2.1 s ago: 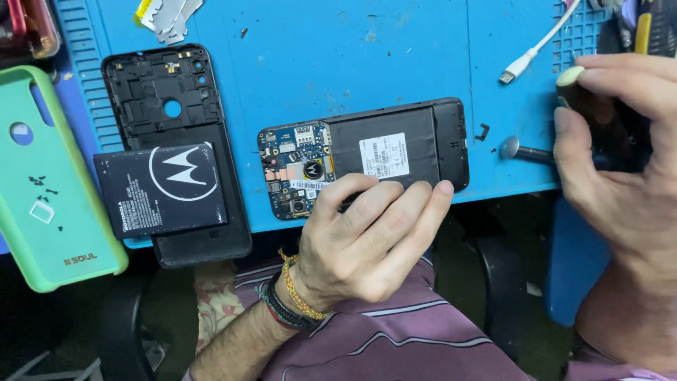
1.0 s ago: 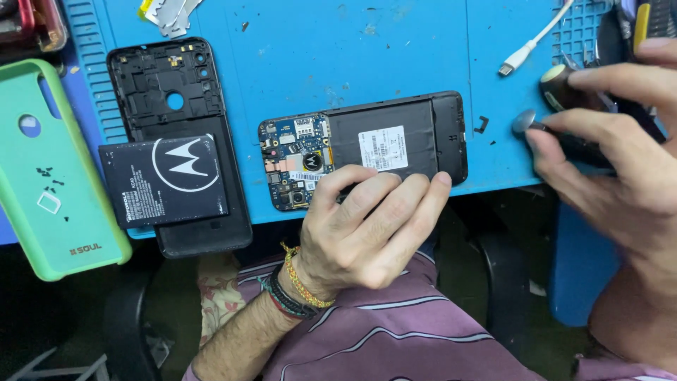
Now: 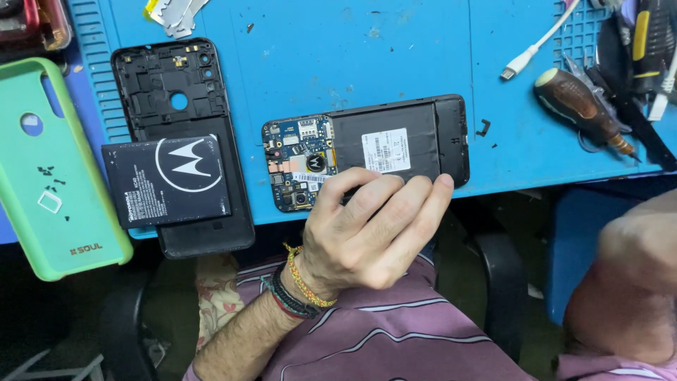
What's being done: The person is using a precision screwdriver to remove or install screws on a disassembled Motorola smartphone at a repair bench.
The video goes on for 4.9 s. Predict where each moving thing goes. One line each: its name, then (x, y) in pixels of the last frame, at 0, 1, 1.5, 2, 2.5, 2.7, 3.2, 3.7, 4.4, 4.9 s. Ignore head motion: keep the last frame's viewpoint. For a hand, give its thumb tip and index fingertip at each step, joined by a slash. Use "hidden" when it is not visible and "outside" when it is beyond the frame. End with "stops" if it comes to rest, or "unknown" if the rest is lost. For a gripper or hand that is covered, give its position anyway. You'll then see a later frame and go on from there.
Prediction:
slim black precision screwdriver with silver cap: hidden (574, 138) (554, 149) (531, 161) (539, 161) (536, 162) (536, 153) (549, 150) (675, 160) (625, 95)
left hand: (433, 195)/(447, 182) (436, 198)/(450, 183) (539, 172)/(533, 143) (562, 191)/(534, 148) (559, 192)/(528, 151) (558, 198)/(547, 143) (488, 158)/(478, 155) (457, 152)/(459, 162) (456, 138)/(465, 165) (487, 206)/(475, 184)

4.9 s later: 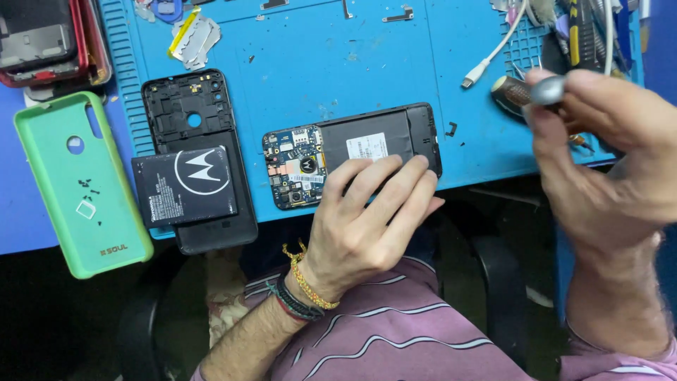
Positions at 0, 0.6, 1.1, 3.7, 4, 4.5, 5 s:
slim black precision screwdriver with silver cap: (547, 95) (503, 130) (503, 130) hidden (547, 172) (541, 169) (538, 159)
thick brown-handled screwdriver with orange collar: (518, 101) (528, 104) (575, 143) (492, 120) stops
left hand: (442, 194)/(432, 177) (423, 177)/(425, 185) (421, 176)/(420, 189) (432, 163)/(427, 170) (438, 165)/(435, 172) (439, 165)/(432, 171) (435, 162)/(429, 166)
right hand: (536, 110)/(577, 80) (526, 101)/(544, 83) (591, 155)/(578, 107) unknown

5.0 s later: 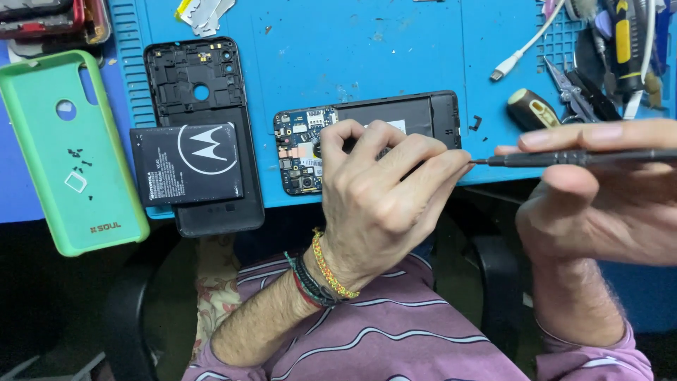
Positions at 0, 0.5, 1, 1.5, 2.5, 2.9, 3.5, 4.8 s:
slim black precision screwdriver with silver cap: (587, 159) (577, 175) (571, 176) (569, 174) (554, 154) (560, 159) (563, 158) (554, 163)
left hand: (470, 154)/(462, 159) (472, 163)/(456, 170) (473, 166)/(463, 150) (445, 179)/(447, 175) (450, 167)/(437, 186) (447, 170)/(443, 181) stops
right hand: (562, 163)/(586, 148) (545, 166)/(552, 163) (544, 170)/(583, 160) (537, 159)/(546, 158) (577, 161)/(563, 116) (538, 146)/(531, 146) (503, 155)/(512, 147) (488, 167)/(528, 135)

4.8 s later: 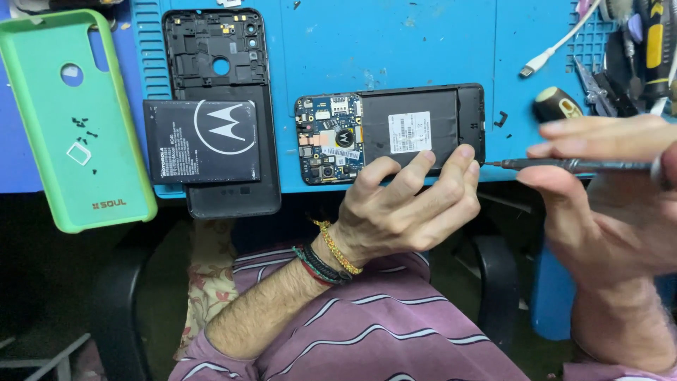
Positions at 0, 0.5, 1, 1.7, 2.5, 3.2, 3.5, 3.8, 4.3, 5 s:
slim black precision screwdriver with silver cap: (587, 165) (594, 167) (620, 129) (549, 197) (517, 195) (587, 118) (540, 143) (537, 114) stops
thick brown-handled screwdriver with orange collar: (561, 108) (561, 108) (561, 108) (561, 108) (561, 108) (561, 108) (561, 108) (567, 113) (669, 129) (599, 132)
left hand: (474, 168)/(467, 180) (474, 170)/(476, 174) (475, 178)/(487, 171) (475, 179)/(483, 169) (472, 184)/(482, 169) (473, 174)/(481, 165) (478, 172)/(484, 164) (476, 171)/(483, 165) (475, 173)/(483, 167) (481, 174)/(486, 165)
right hand: (519, 166)/(563, 136) (541, 147)/(630, 137) (561, 134)/(572, 111) (511, 140)/(515, 132) (489, 146)/(483, 136) (572, 135)/(591, 123) (523, 126)/(537, 124) (575, 124)/(596, 98) outside (573, 146)/(588, 117)

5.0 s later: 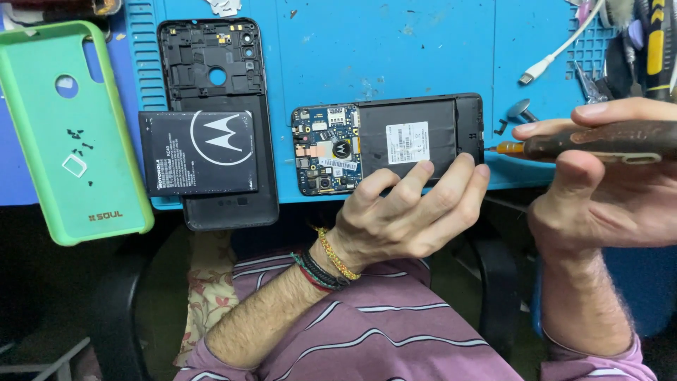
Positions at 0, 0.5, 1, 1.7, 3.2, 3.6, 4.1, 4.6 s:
thick brown-handled screwdriver with orange collar: (598, 142) (598, 141) (617, 144) (623, 156) (605, 158) (584, 169) (580, 145) (593, 151)
left hand: (479, 182)/(483, 173) (480, 182)/(484, 173) (509, 169)/(468, 162) (494, 147)/(478, 163) (469, 189)/(478, 179) (469, 186)/(472, 179) (462, 185)/(473, 178) (470, 184)/(471, 181)
right hand: (572, 155)/(587, 124) (561, 153)/(594, 117) (635, 163)/(629, 120) (637, 178)/(626, 136) (570, 162)/(610, 136) (657, 173)/(564, 142) (639, 155)/(667, 130) (549, 163)/outside

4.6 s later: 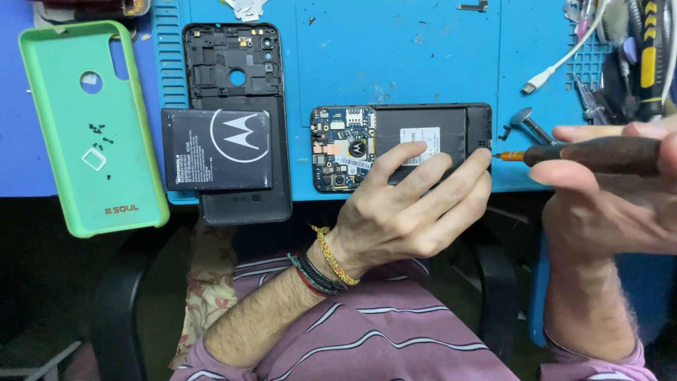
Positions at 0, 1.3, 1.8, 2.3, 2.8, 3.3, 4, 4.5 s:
thick brown-handled screwdriver with orange collar: (592, 155) (582, 156) (583, 156) (579, 138) (580, 158) (584, 155) (574, 149) (566, 143)
left hand: (479, 182)/(479, 180) (477, 183)/(479, 183) (478, 182)/(478, 183) (475, 180)/(477, 185) (478, 180)/(477, 186) (481, 183)/(480, 183) (481, 178)/(477, 184) (479, 188)/(475, 195)
right hand: (551, 167)/(672, 133) (551, 179)/(660, 137) (564, 160)/(658, 145) (637, 160)/(639, 88) (508, 131)/(600, 150) (559, 161)/(665, 143) (541, 167)/(642, 133) (565, 144)/(581, 110)

